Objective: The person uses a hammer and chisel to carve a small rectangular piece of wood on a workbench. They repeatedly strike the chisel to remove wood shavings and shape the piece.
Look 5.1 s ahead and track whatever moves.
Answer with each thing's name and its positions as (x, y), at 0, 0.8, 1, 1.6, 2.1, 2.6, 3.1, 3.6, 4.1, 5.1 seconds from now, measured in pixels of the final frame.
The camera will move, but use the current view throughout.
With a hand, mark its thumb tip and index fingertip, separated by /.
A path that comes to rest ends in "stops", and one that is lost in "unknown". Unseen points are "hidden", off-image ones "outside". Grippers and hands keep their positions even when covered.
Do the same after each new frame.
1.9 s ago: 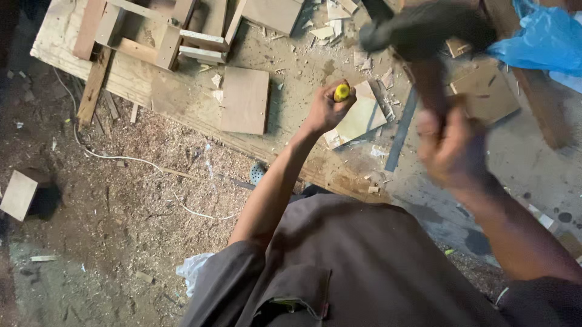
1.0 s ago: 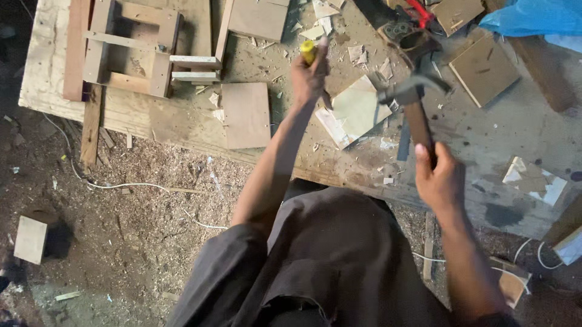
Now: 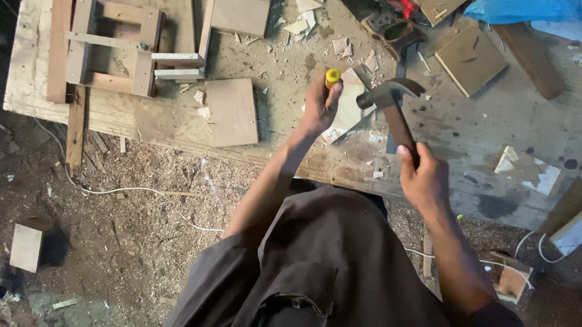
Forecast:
claw hammer with wooden handle: (397, 116) (387, 93) (388, 86) (424, 39) (464, 43) (474, 42) (428, 39) (421, 50) (401, 78) (389, 123)
yellow-handled chisel: (333, 80) (332, 77) (332, 76) (339, 70) (341, 70) (345, 67) (341, 68) (340, 72) (314, 58) (330, 76)
small pale carved wood block: (346, 107) (346, 107) (346, 107) (346, 107) (346, 107) (346, 107) (346, 107) (346, 107) (346, 107) (359, 90)
left hand: (341, 82)/(338, 83) (338, 88)/(341, 71) (343, 81)/(340, 59) (346, 83)/(339, 71) (347, 84)/(344, 66) (350, 82)/(346, 67) (349, 81)/(346, 63) (349, 83)/(347, 64) (323, 69)/(321, 55) (330, 85)/(339, 72)
right hand: (400, 146)/(410, 155) (399, 130)/(413, 135) (404, 122)/(420, 126) (430, 84)/(441, 89) (446, 82)/(448, 80) (441, 82)/(449, 95) (432, 87)/(443, 95) (424, 93)/(434, 107) (405, 108)/(415, 116) (392, 144)/(398, 149)

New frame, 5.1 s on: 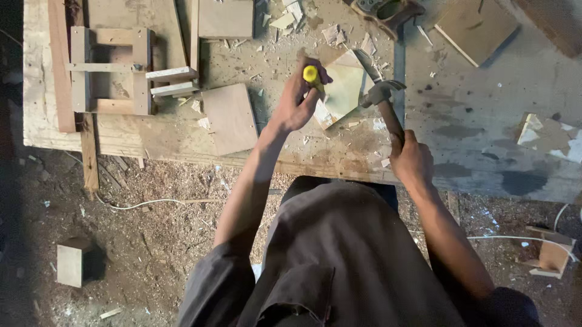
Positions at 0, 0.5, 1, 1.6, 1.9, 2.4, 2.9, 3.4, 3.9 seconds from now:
claw hammer with wooden handle: (387, 113) (382, 110) (413, 53) (370, 78) (461, 42) (395, 73) (384, 94) (375, 91) (375, 88)
yellow-handled chisel: (312, 77) (315, 75) (333, 76) (330, 79) (332, 75) (321, 74) (298, 71) (301, 78) (296, 82)
small pale carved wood block: (343, 89) (325, 103) stops
left hand: (314, 87)/(321, 72) (326, 82)/(325, 76) (342, 85)/(335, 79) (343, 83)/(338, 77) (342, 83)/(337, 74) (331, 85)/(326, 69) (306, 82)/(303, 70) (308, 91)/(307, 62) (305, 95)/(300, 64)
right hand: (393, 135)/(401, 139) (391, 134)/(398, 139) (416, 94)/(436, 99) (390, 110)/(415, 108) (452, 99)/(466, 106) (408, 109)/(427, 118) (397, 130)/(411, 137) (388, 124)/(404, 132) (387, 121)/(403, 130)

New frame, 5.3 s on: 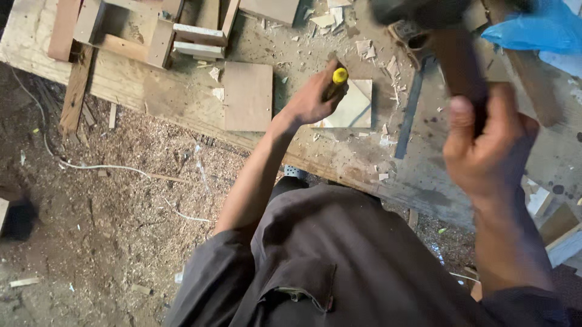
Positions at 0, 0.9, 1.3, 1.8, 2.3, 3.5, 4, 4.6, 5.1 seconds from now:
claw hammer with wooden handle: (456, 55) (403, 89) (395, 120) (378, 116) (369, 130) (390, 83) (369, 70) (402, 51) (449, 48)
yellow-handled chisel: (338, 79) (343, 86) (324, 53) (301, 58) (306, 61) (326, 72) (327, 72) (326, 75) (330, 73)
small pale carved wood block: (347, 104) (347, 104) (332, 103) (330, 95) (320, 122) stops
left hand: (342, 93)/(341, 69) (346, 98)/(343, 86) (346, 54)/(331, 66) (314, 46)/(305, 63) (321, 49)/(312, 71) (342, 67)/(330, 80) (338, 77)/(330, 85) (341, 75)/(336, 78) (345, 71)/(336, 75)
right hand: (452, 103)/(463, 108) (416, 128)/(430, 127) (403, 150)/(413, 155) (384, 140)/(392, 137) (379, 155)/(387, 153) (399, 115)/(408, 122) (394, 104)/(409, 101) (419, 93)/(431, 96) (449, 90)/(454, 87)

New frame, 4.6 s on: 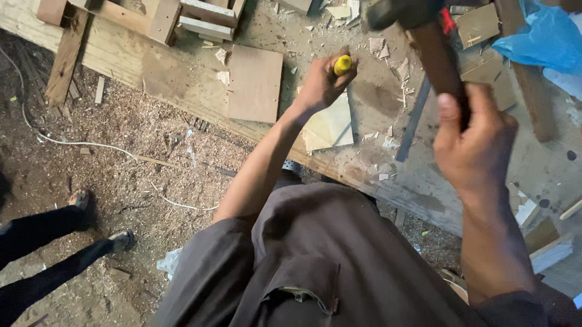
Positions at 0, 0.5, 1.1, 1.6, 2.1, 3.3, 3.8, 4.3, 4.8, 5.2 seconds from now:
claw hammer with wooden handle: (434, 50) (487, 53) (502, 49) (504, 52) (428, 76) (409, 56) (413, 51) (386, 71) (398, 61) (385, 81)
yellow-handled chisel: (341, 66) (346, 65) (349, 62) (354, 60) (321, 38) (326, 45) (328, 50) (338, 58) (338, 54) (333, 60)
left hand: (358, 68)/(351, 71) (361, 65)/(351, 67) (360, 64)/(352, 69) (363, 68)/(358, 66) (336, 29)/(329, 49) (345, 39)/(337, 55) (344, 40)/(337, 56) (356, 67)/(353, 61) (352, 61)/(346, 62) (348, 69)/(351, 59)
right hand: (446, 96)/(456, 101) (481, 97)/(483, 94) (472, 92)/(481, 97) (473, 104)/(481, 108) (432, 115)/(442, 123) (424, 102)/(434, 103) (421, 92)/(436, 93) (406, 108)/(421, 106) (416, 101)/(435, 99) (389, 114)/(407, 113)

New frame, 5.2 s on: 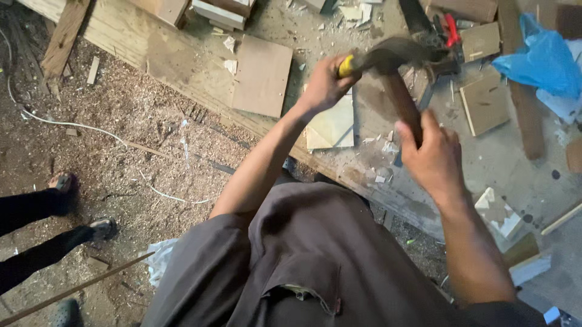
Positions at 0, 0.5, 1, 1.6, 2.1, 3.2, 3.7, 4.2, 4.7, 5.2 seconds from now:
claw hammer with wooden handle: (397, 91) (410, 126) (413, 127) (433, 99) (459, 84) (427, 118) (433, 111) (464, 92) (503, 73) (468, 76)
yellow-handled chisel: (346, 67) (339, 52) (358, 64) (362, 72) (365, 76) (338, 49) (363, 62) (364, 69) stops
left hand: (359, 77)/(363, 67) (357, 43)/(348, 61) (377, 57)/(362, 73) (375, 77)/(366, 79) (381, 77)/(366, 85) (358, 42)/(350, 60) (380, 59)/(367, 70) (379, 71)/(367, 78) (377, 76)/(372, 73) (379, 72)/(369, 75)
right hand: (399, 123)/(417, 124) (408, 157)/(411, 170) (412, 159)/(416, 171) (427, 134)/(440, 142) (438, 122)/(447, 134) (428, 152)/(437, 160) (433, 148)/(442, 155) (451, 136)/(462, 142) (478, 121)/(487, 128) (460, 124)/(466, 136)

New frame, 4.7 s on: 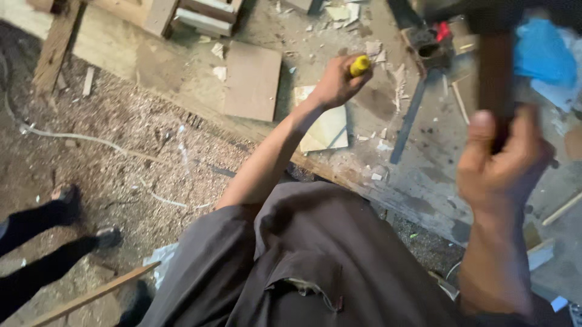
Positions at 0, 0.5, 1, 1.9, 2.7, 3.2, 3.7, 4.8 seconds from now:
claw hammer with wooden handle: (495, 64) (460, 68) (456, 78) (437, 65) (413, 80) (405, 83) (398, 80) (403, 76)
yellow-handled chisel: (358, 66) (357, 64) (343, 58) (344, 57) (343, 58) (331, 55) (340, 62) (326, 60)
left hand: (370, 72)/(365, 69) (372, 68)/(362, 72) (364, 54)/(352, 69) (361, 57)/(353, 63) (358, 61)/(350, 65) (347, 52)/(339, 64) (353, 70)/(347, 69) (342, 61)/(337, 68)
right hand: (472, 112)/(481, 119) (454, 116)/(461, 128) (454, 124)/(466, 139) (428, 105)/(442, 121) (414, 118)/(429, 129) (409, 122)/(423, 126) stops

